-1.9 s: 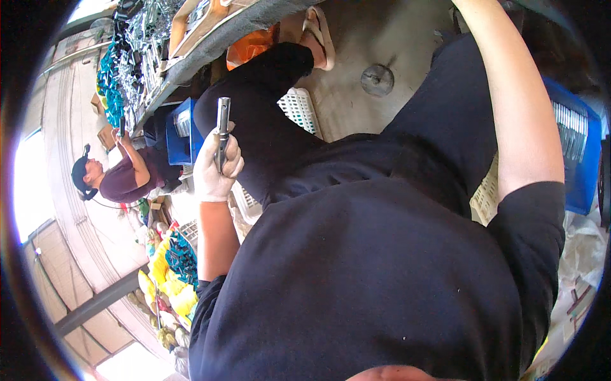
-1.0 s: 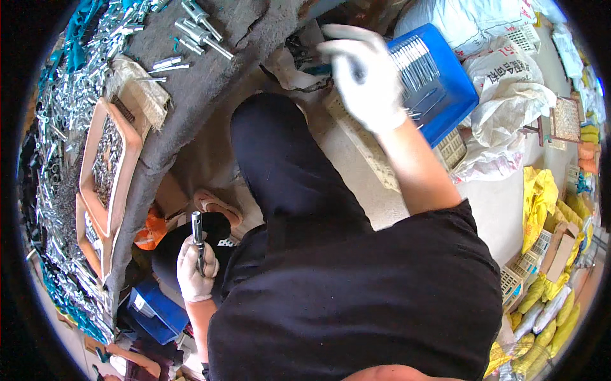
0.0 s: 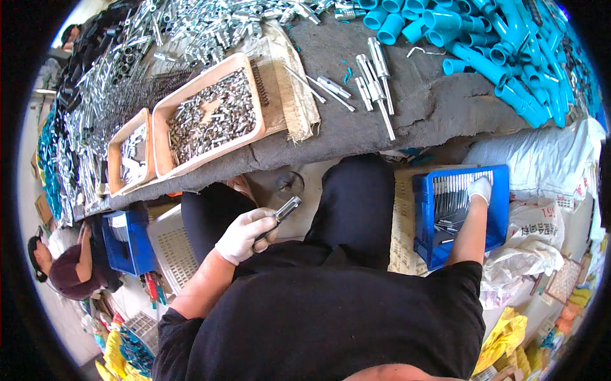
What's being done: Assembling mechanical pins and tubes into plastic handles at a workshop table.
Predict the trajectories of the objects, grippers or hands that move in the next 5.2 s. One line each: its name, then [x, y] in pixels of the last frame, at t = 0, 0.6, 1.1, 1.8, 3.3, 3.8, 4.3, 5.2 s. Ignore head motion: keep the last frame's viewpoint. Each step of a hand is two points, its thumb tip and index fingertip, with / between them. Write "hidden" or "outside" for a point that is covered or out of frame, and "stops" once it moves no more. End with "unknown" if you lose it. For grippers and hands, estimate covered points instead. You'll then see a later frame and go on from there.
slotted metal tube: [285, 209] [324, 214] [215, 216] [200, 211] [225, 225] [232, 232] [221, 237] [231, 233]
metal pin with thin rod: hidden [389, 219] [253, 212] [237, 212] [252, 189] [245, 219] [236, 219] [246, 217]
left hand: [272, 219]/[279, 218] [310, 240]/[319, 235] [232, 248]/[233, 245] [211, 238]/[213, 239] [216, 244]/[233, 228] [214, 252]/[239, 230] [205, 251]/[229, 243] [216, 252]/[240, 234]
right hand: [471, 180]/[479, 183] [394, 218]/[394, 193] [249, 224]/[254, 189] [240, 219]/[234, 195] [273, 184]/[255, 181] [253, 218]/[243, 214] [239, 227]/[230, 216] [244, 209]/[242, 207]

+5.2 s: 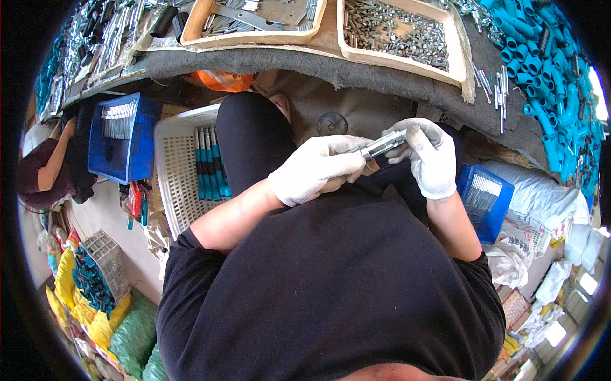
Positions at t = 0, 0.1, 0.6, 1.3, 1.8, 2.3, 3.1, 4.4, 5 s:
slotted metal tube: [381, 146] [379, 146] [387, 143] [442, 117] [496, 78] [494, 77] [470, 77] [443, 144] [431, 147]
metal pin with thin rod: [401, 136] [399, 137] [406, 133] [460, 112] [504, 78] [507, 82] [533, 141] [447, 207] hidden
left hand: [362, 161]/[374, 151] [361, 162]/[373, 152] [368, 159]/[376, 149] [430, 132]/[429, 122] [485, 86]/[476, 82] [485, 79]/[475, 76] [468, 88]/[457, 76] [447, 153]/[433, 138] [432, 154]/[421, 144]
right hand: [409, 128]/[394, 126] [405, 129]/[391, 126] [414, 123]/[399, 124] [471, 104]/[458, 103] [517, 78]/[508, 74] [508, 83]/[508, 78] [537, 162]/[537, 153] [448, 217]/[444, 215] [482, 190]/[483, 191]

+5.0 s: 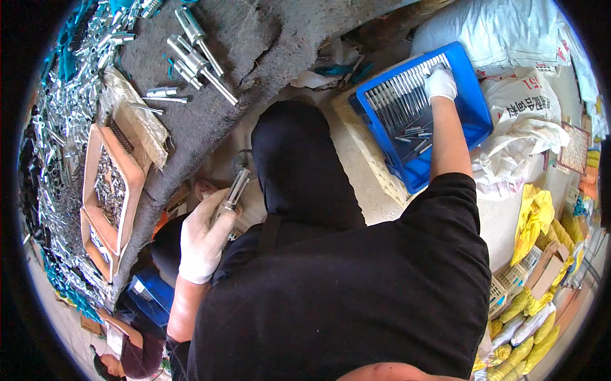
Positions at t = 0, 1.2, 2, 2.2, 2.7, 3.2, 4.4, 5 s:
slotted metal tube: [237, 190] [200, 217] [181, 260] [167, 261] [180, 268] [185, 269] [185, 263] [190, 261]
metal pin with thin rod: hidden [203, 230] [189, 286] [172, 295] [156, 289] [160, 289] [167, 271] [164, 275]
left hand: [228, 213]/[230, 196] [228, 251]/[234, 239] [200, 282]/[201, 273] [176, 284]/[185, 258] [182, 290]/[194, 264] [182, 288]/[198, 266] [187, 285]/[198, 258] [191, 283]/[200, 261]
right hand: [430, 73]/[434, 71] [226, 210]/[218, 184] [212, 263]/[197, 257] [193, 266]/[181, 269] [171, 257]/[163, 260] [184, 263]/[166, 254] [178, 245]/[178, 237] [176, 249]/[181, 242]

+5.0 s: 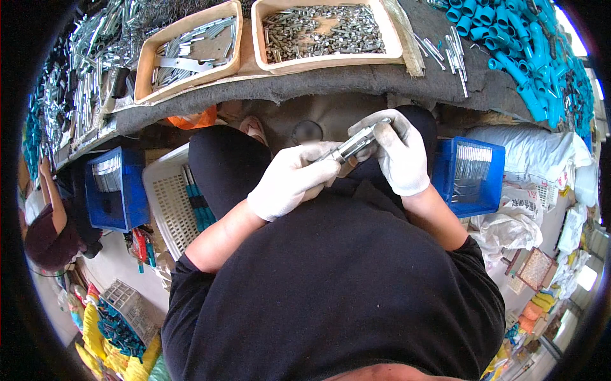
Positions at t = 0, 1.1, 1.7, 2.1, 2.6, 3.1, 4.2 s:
slotted metal tube: [354, 145] [379, 132] [339, 93] [363, 101] [369, 73] [468, 56] hidden
metal pin with thin rod: [378, 127] [420, 121] [437, 68] [428, 63] [445, 71] [445, 71] hidden
short metal rod: hidden hidden hidden hidden hidden [281, 71] [304, 134]
left hand: [336, 164]/[346, 155] [364, 152]/[366, 145] [331, 115]/[329, 104] [347, 117]/[352, 114] [379, 98]/[374, 78] [270, 60]/[281, 47] [309, 137]/[308, 136]
right hand: [378, 122]/[364, 124] [413, 119]/[408, 111] [443, 77]/[438, 71] [425, 66]/[426, 60] [366, 151]/[352, 132] [463, 99]/[460, 89] outside

